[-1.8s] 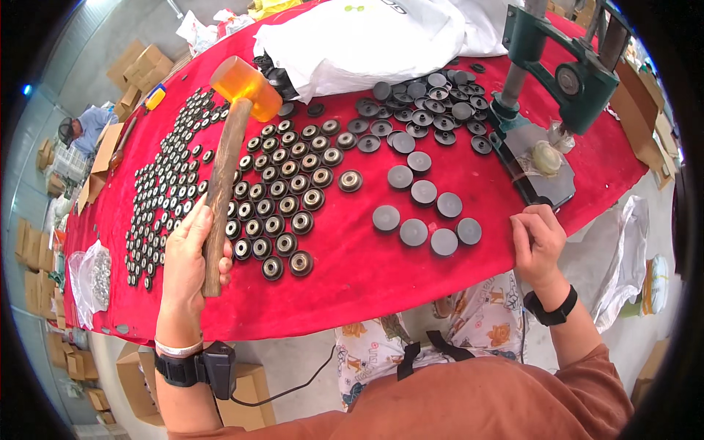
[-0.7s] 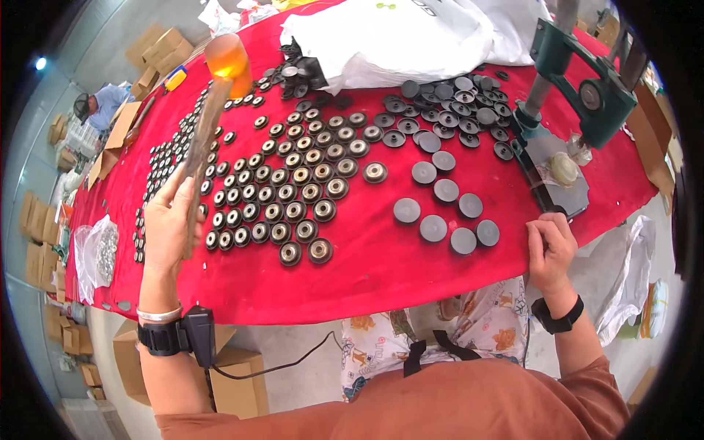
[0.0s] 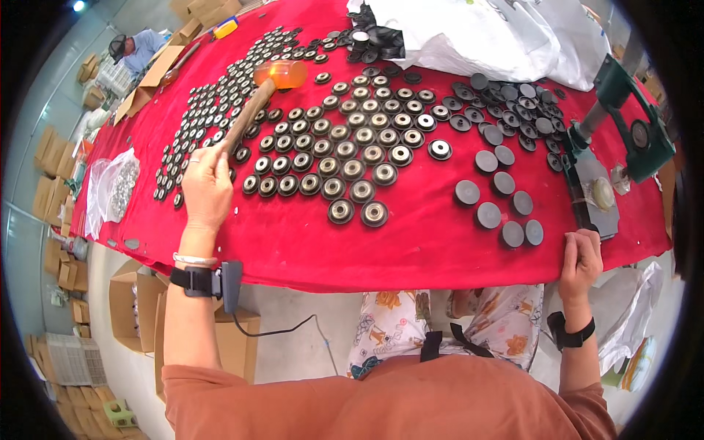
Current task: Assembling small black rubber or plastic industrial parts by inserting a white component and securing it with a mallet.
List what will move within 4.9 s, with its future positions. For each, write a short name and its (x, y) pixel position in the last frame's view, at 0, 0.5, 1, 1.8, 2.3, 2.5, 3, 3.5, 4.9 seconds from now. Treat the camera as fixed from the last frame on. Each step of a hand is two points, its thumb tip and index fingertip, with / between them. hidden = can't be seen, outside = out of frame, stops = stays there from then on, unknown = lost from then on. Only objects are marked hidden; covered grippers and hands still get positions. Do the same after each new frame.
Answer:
black plastic cap: hidden hidden hidden hidden (551, 158) (531, 151) (446, 145) (443, 140) hidden
left hand: (223, 158)/(223, 142) (294, 171)/(278, 137) (331, 167)/(295, 133) (402, 176)/(391, 122) (311, 88)/(313, 86) (325, 89)/(323, 91) (333, 93)/(329, 97) (332, 96)/(326, 103) (333, 98)/(326, 111)
right hand: (572, 239)/(570, 238) (571, 240)/(571, 237) (568, 236)/(569, 236) (563, 209)/(567, 206) (547, 163)/(558, 154) (531, 160)/(532, 139) (466, 154)/(454, 141) (474, 165)/(461, 153) (461, 138)/(465, 120)

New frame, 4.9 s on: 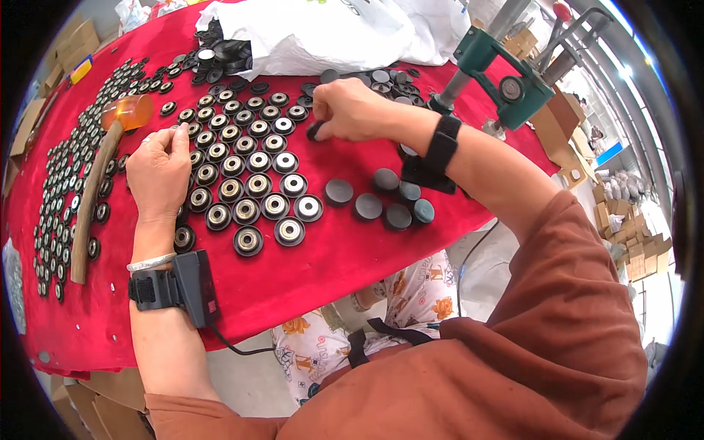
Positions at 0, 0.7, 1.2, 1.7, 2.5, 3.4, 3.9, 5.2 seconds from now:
black plastic cap: (316, 131) (300, 113) (293, 110) (353, 127) (353, 127) hidden hidden hidden
black plastic cap: hidden hidden hidden (325, 95) (283, 97) (346, 139) (366, 143) hidden
black plastic cap: hidden hidden hidden hidden hidden hidden (348, 117) (283, 121)
black wheel with metal bearing: (278, 99) (278, 99) (278, 99) (278, 99) (281, 101) (346, 143) hidden hidden
right hand: (321, 137)/(323, 119) (319, 119)/(310, 114) (320, 130)/(314, 125) (332, 104)/(333, 101) (296, 99)/(281, 95) (385, 157)/(362, 149) (353, 130)/(357, 110) (312, 134)/(306, 129)

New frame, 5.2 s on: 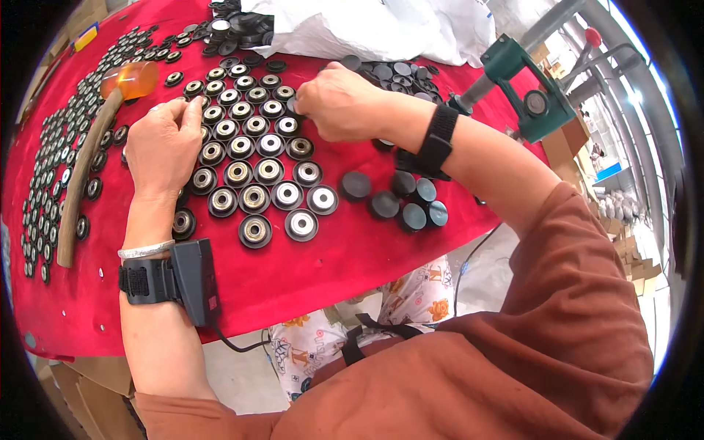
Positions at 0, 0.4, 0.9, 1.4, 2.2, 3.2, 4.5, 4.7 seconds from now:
black plastic cap: (293, 106) (359, 132) (365, 135) hidden hidden hidden hidden hidden
black plastic cap: hidden hidden (350, 107) (279, 124) (382, 121) stops
black plastic cap: hidden hidden hidden hidden (374, 99) (295, 135) (364, 131) (364, 131)
black wheel with metal bearing: (294, 110) (360, 137) hidden hidden hidden hidden hidden hidden
left hand: (197, 101)/(187, 114) (195, 105)/(181, 124) (191, 106)/(181, 117) (192, 105)/(182, 115) (192, 104)/(181, 119) (196, 102)/(184, 117) (190, 103)/(178, 122) (185, 107)/(173, 128)
right hand: (322, 122)/(316, 116) (399, 141)/(376, 140) (353, 118)/(356, 98) (309, 139)/(292, 131) (385, 108)/(383, 101) (321, 153)/(311, 150) (397, 98)/(389, 91) (379, 98)/(378, 91)

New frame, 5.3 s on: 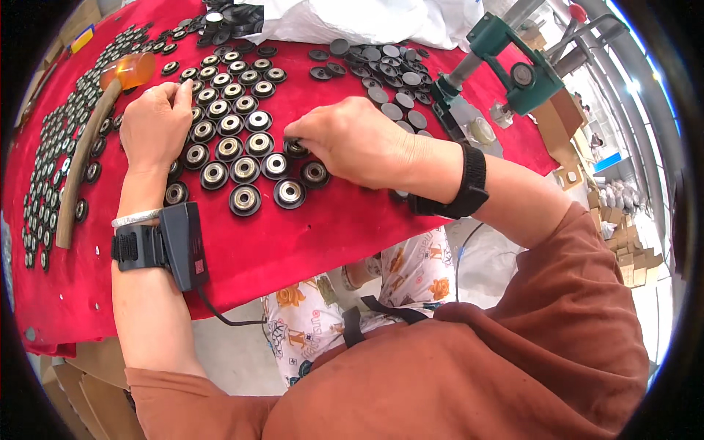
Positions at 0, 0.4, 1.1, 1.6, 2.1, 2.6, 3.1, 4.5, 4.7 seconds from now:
black plastic cap: (293, 140) (294, 140) (284, 140) (289, 133) (287, 134) (320, 134) (363, 97) stops
black wheel with metal bearing: (295, 146) (296, 146) (285, 146) (288, 139) (287, 140) (317, 139) (346, 141) hidden hidden
left hand: (189, 83)/(179, 96) (187, 79)/(179, 95) (182, 84)/(173, 99) (178, 84)/(169, 102) (182, 84)/(174, 104) (179, 87)/(169, 105) (177, 91)/(168, 103) (180, 90)/(171, 106) (185, 84)/(174, 99)
right hand: (313, 147)/(303, 136) (332, 171)/(308, 155) (335, 167)/(305, 159) (335, 132)/(293, 111) (325, 156)/(282, 135) (338, 163)/(312, 131) (382, 143)/(370, 112) (361, 90)/(356, 77) (362, 87)/(359, 71)

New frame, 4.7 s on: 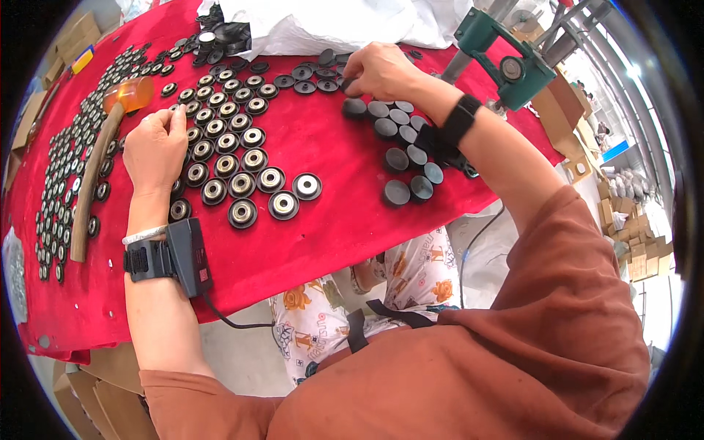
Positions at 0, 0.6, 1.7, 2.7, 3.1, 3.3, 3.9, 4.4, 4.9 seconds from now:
black plastic cap: (348, 84) (301, 182) hidden hidden hidden hidden hidden hidden hidden
black plastic cap: hidden hidden (299, 87) (262, 180) (355, 155) stops
black plastic cap: hidden hidden hidden hidden hidden hidden (314, 88) (290, 149) (293, 152)
black wheel with metal bearing: (283, 205) (283, 205) (283, 205) (283, 205) (283, 205) (280, 170) (292, 156) stops
right hand: (350, 97)/(347, 81) (333, 197)/(319, 183) (299, 92)/(315, 80) (309, 193)/(293, 188) (321, 220)/(313, 201) (303, 187)/(297, 180) (313, 96)/(321, 82) (315, 164)/(307, 154) (324, 173)/(312, 163)

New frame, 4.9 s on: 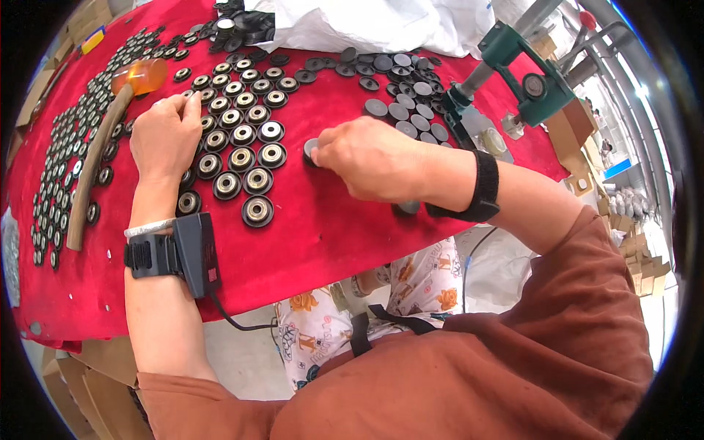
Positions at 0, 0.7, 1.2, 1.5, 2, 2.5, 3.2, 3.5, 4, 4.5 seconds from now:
black plastic cap: (313, 150) (342, 147) stops
black plastic cap: hidden (303, 70) (282, 71) (282, 81) (284, 77) (362, 104) stops
black plastic cap: hidden hidden hidden hidden hidden (374, 60) (273, 91) (274, 101) (278, 100) (367, 95)
black wheel with metal bearing: (313, 155) (342, 152) stops
black wheel with metal bearing: (287, 84) (287, 84) (287, 84) (287, 91) (287, 89) (355, 108) hidden hidden hidden hidden
black wheel with metal bearing: (276, 98) (276, 98) (276, 98) (276, 98) (276, 98) (276, 98) (276, 98) (272, 105) (277, 103) (367, 99)
right hand: (345, 174)/(332, 163) (309, 83)/(310, 75) (300, 80)/(292, 76) (303, 88)/(289, 84) (311, 91)/(300, 90) (377, 69)/(379, 65) (280, 98)/(277, 92) (302, 110)/(280, 104) (314, 115)/(299, 109) (318, 70)/(321, 60)

